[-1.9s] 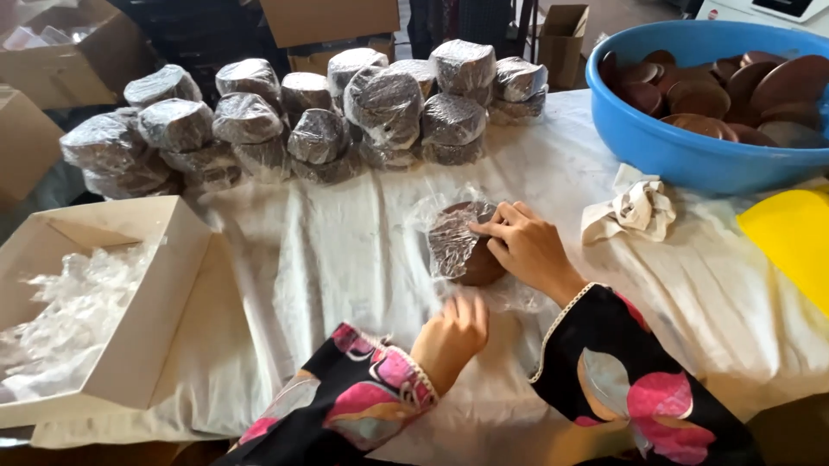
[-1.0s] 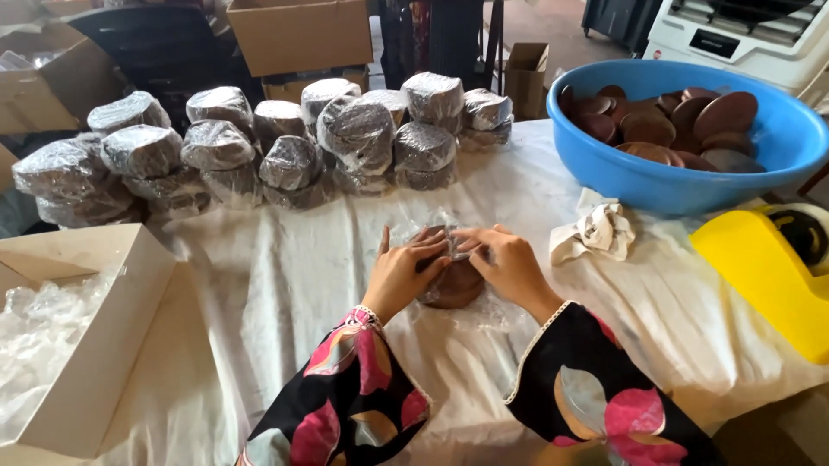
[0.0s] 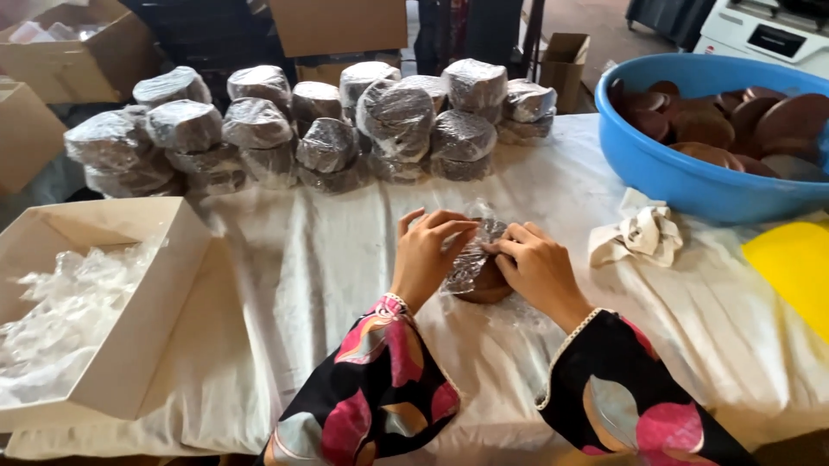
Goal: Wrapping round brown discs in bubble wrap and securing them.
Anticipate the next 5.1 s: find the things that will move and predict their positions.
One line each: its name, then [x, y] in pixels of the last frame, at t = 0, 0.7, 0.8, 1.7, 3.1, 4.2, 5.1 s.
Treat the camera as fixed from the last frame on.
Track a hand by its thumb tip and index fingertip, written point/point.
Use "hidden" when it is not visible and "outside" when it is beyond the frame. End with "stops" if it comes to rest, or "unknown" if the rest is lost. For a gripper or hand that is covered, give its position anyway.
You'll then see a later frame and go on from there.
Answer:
clear bubble wrap sheet: [482, 261] [487, 263] [488, 265] [503, 273] [499, 270] stops
left hand: [473, 235]/[478, 226] [478, 253]/[483, 246] stops
right hand: [500, 253]/[492, 249] [504, 250]/[496, 248] [505, 255]/[495, 248] outside outside unknown

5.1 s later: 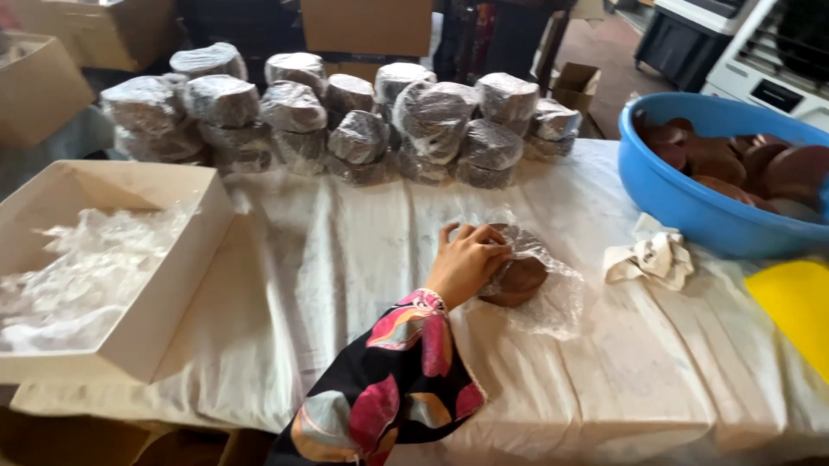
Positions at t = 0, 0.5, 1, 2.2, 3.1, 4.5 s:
clear bubble wrap sheet: [525, 271] [523, 272] [521, 270] [521, 270] [518, 270] [511, 253]
piece of clear tape: hidden [563, 242] [513, 233] [512, 237] [526, 237] hidden
left hand: [502, 261]/[510, 256] [504, 256]/[508, 247] [505, 260]/[505, 215] [514, 258]/[506, 234] [506, 254]/[502, 249] [546, 277]/[538, 271]
right hand: [801, 293]/[816, 281] [562, 251]/[572, 238] [512, 244]/[521, 228] [516, 236]/[525, 223] [518, 252]/[539, 226] [568, 229]/[566, 256]

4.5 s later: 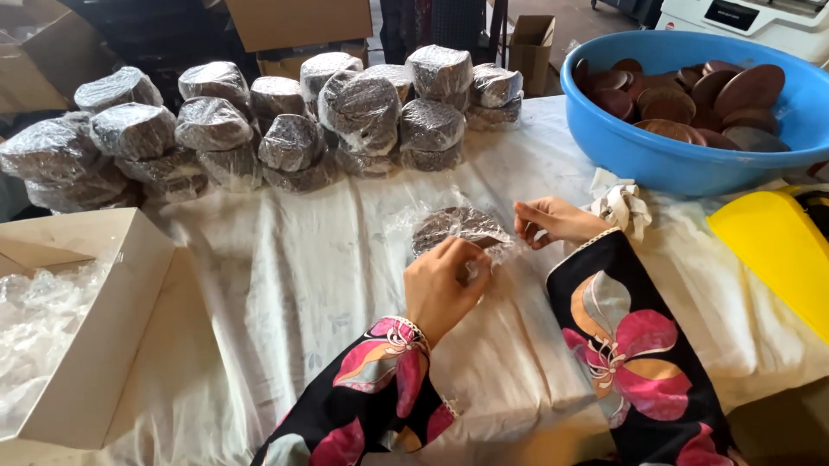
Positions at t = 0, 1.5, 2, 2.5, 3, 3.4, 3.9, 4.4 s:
left hand: [489, 264]/[480, 260] [479, 246]/[475, 245] [461, 250]/[459, 246] [394, 309]/[418, 277] [446, 300]/[442, 291] [465, 298]/[462, 282] [451, 233]/[443, 235] [462, 254]/[445, 252]
right hand: [517, 203]/[522, 230] [493, 236]/[497, 224] [489, 255]/[488, 246] [485, 251]/[486, 243] [490, 248]/[489, 240] [486, 250]/[486, 241] [482, 248]/[485, 242] [477, 247]/[483, 240]

